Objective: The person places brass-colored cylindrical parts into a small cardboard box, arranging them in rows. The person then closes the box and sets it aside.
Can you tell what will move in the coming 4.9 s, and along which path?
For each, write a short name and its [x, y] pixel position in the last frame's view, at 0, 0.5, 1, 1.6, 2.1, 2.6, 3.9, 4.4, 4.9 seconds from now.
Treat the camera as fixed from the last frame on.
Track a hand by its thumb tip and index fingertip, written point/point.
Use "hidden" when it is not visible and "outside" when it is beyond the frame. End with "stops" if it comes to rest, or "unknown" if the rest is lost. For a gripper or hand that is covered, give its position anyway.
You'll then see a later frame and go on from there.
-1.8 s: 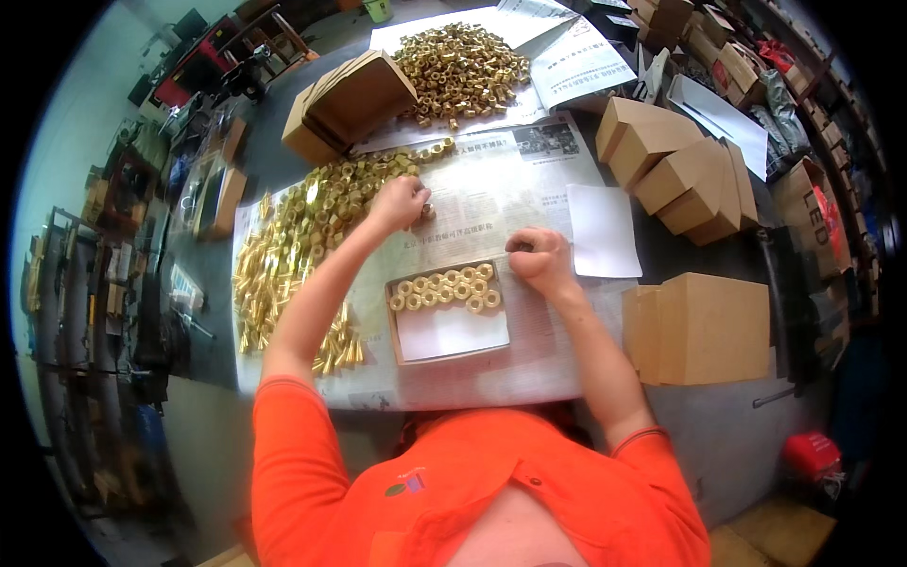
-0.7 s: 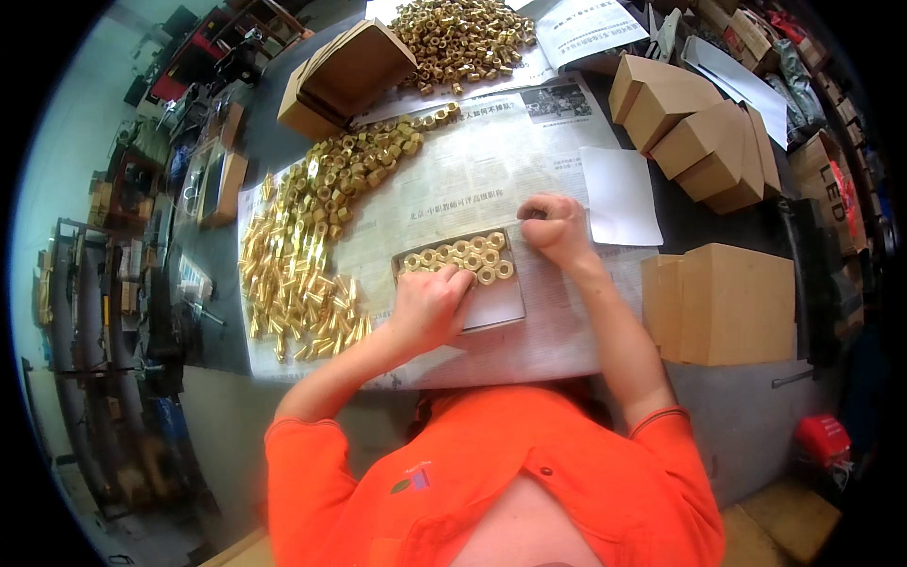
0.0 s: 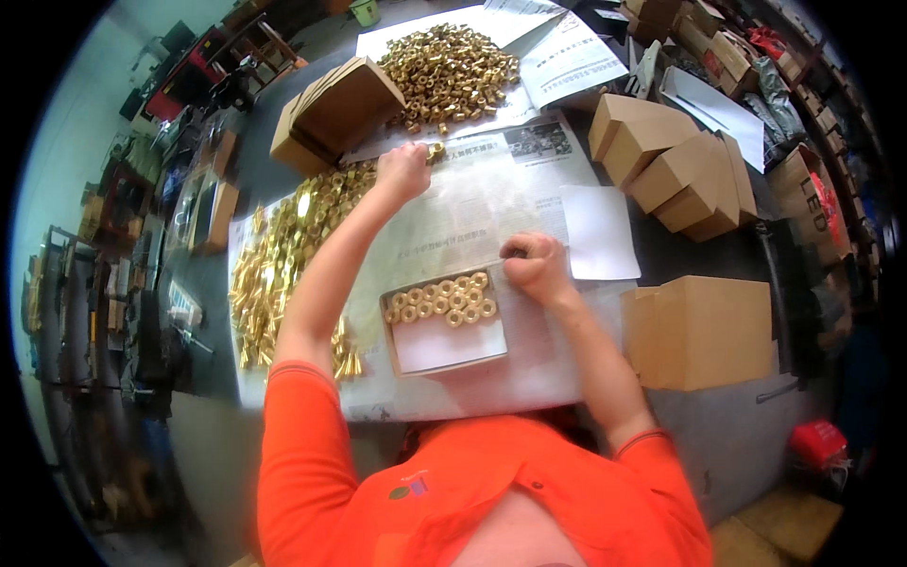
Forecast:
brass hex nut: hidden [432, 174] [416, 209] [436, 322] stops
brass hex nut: hidden hidden hidden hidden hidden hidden [399, 308] [425, 322] [423, 323]
left hand: [425, 169]/[418, 159] [439, 179]/[436, 171] [423, 218]/[414, 210] [433, 337]/[430, 330] [440, 324]/[432, 317] [437, 159]/[443, 151] [399, 321]/[398, 311] [426, 333]/[418, 331] [400, 225]/[392, 222]

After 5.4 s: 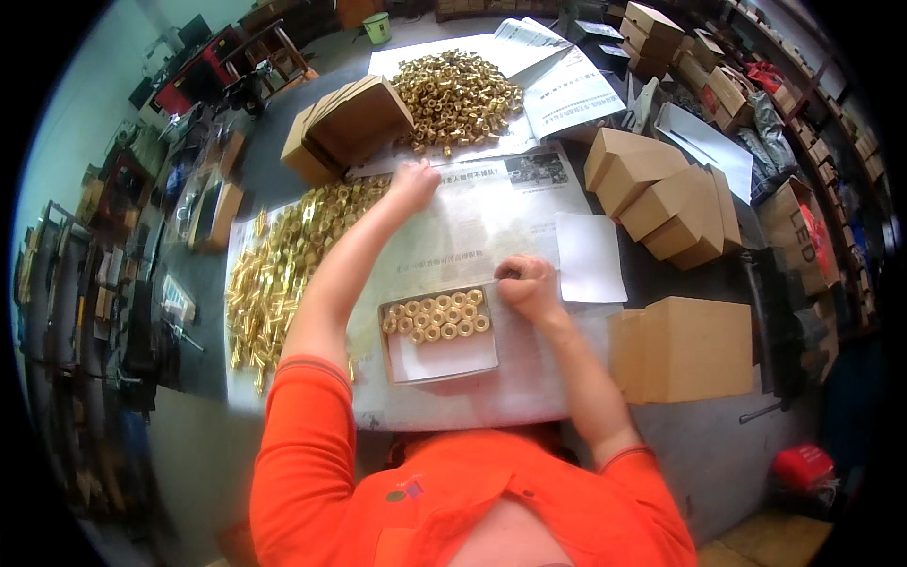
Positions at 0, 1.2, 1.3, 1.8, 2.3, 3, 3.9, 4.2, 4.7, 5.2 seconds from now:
brass hex nut: hidden hidden hidden hidden [403, 202] [411, 240] [381, 325] [397, 351] stops
left hand: [422, 187]/[425, 187] [388, 346]/[383, 337] [401, 352]/[397, 346] [406, 349]/[400, 342] [388, 219]/[392, 207] [421, 235]/[415, 230] [379, 330]/[375, 322] [396, 361]/[393, 356] [392, 363]/[390, 357] [375, 318]/[375, 311]

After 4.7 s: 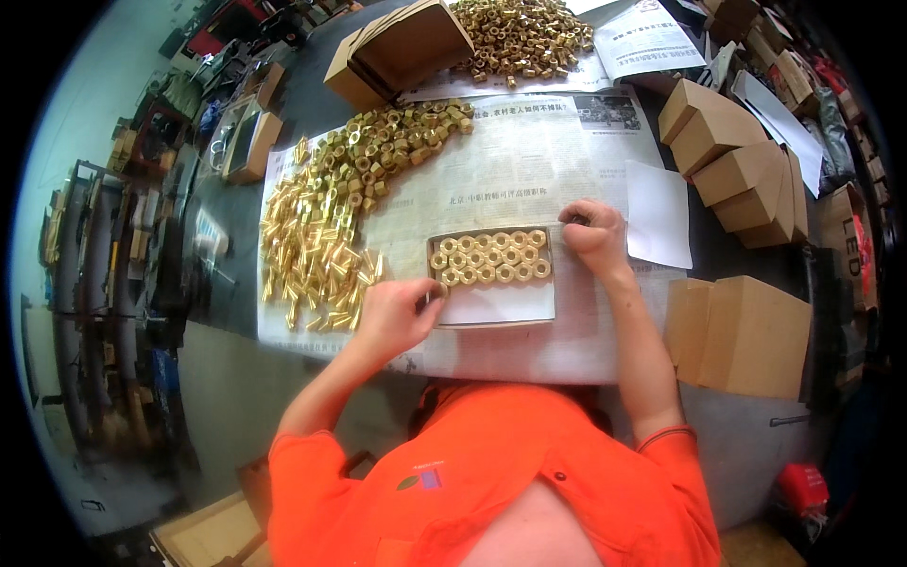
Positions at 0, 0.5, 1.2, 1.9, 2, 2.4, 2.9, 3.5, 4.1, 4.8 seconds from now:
left hand: [437, 302]/[435, 295] [423, 251]/[423, 244] [477, 133]/[465, 128] [448, 305]/[449, 295] [461, 308]/[459, 299] [462, 301]/[458, 294] [426, 154]/[429, 149] [433, 141]/[426, 140] [446, 171]/[442, 179] [433, 198]/[435, 190]

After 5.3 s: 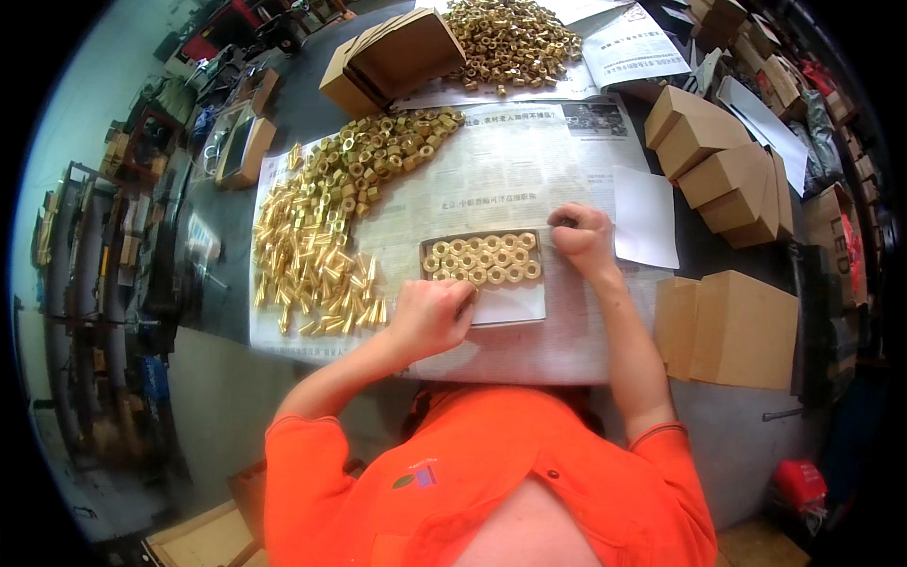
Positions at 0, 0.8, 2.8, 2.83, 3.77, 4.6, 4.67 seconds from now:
brass hex nut: hidden [430, 150] [485, 290] stops
brass hex nut: hidden hidden hidden hidden [444, 172] [506, 285] [506, 284]
left hand: [468, 305]/[466, 301] [427, 161]/[423, 159] [429, 146]/[429, 145] [428, 149]/[428, 146] [451, 177]/[445, 171] [508, 300]/[495, 297] [506, 299]/[493, 296]

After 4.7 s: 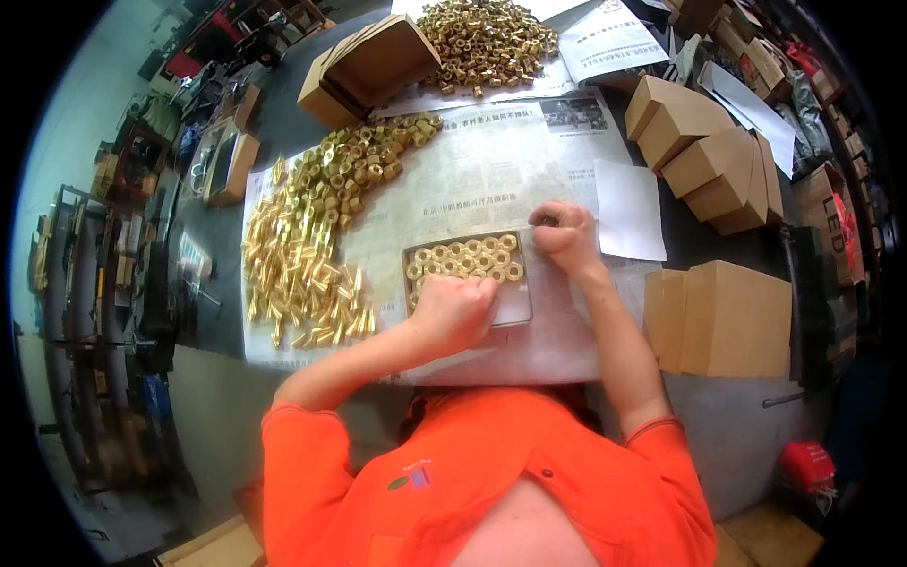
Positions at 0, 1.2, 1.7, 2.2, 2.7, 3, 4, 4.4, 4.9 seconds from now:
brass hex nut: hidden [438, 142] [512, 287] stops
brass hex nut: hidden hidden hidden hidden hidden [436, 147] [513, 303] stops
left hand: [492, 301]/[479, 299] [440, 153]/[430, 149] [507, 306]/[506, 298] [501, 275]/[493, 269] [426, 135]/[431, 130] [440, 149]/[435, 149] [502, 321]/[505, 308] [502, 316]/[509, 307] [399, 171]/[397, 163]

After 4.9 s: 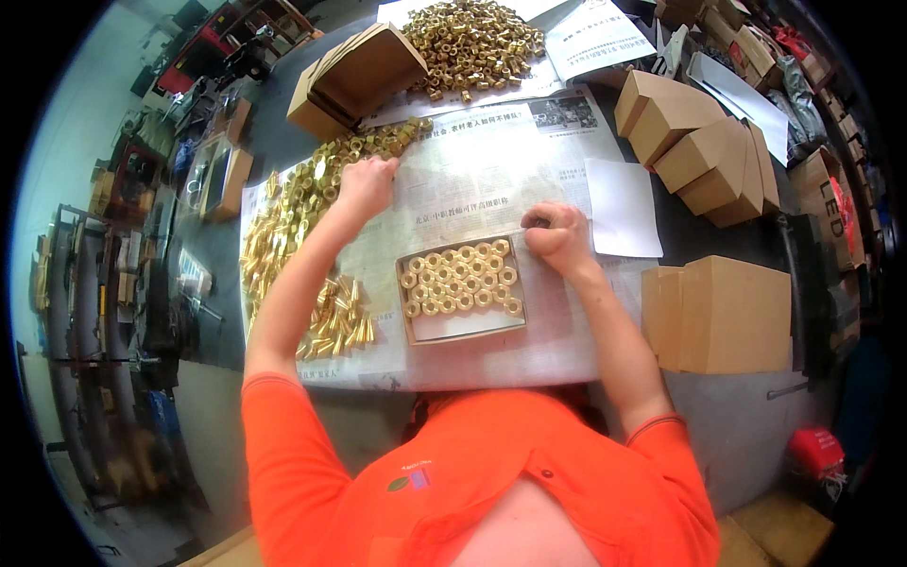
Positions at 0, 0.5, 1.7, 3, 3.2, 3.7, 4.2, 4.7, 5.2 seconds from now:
brass hex nut: [391, 164] [423, 211] [494, 311] stops
brass hex nut: hidden hidden hidden [425, 148] [424, 149] [417, 163] [478, 317] stops
left hand: [392, 180]/[389, 172] [429, 196]/[425, 205] [492, 325]/[489, 318] [429, 153]/[417, 142] [428, 158]/[416, 149] [422, 171]/[412, 167] [466, 332]/[472, 322] [470, 330]/[475, 320] [461, 297]/[470, 287]

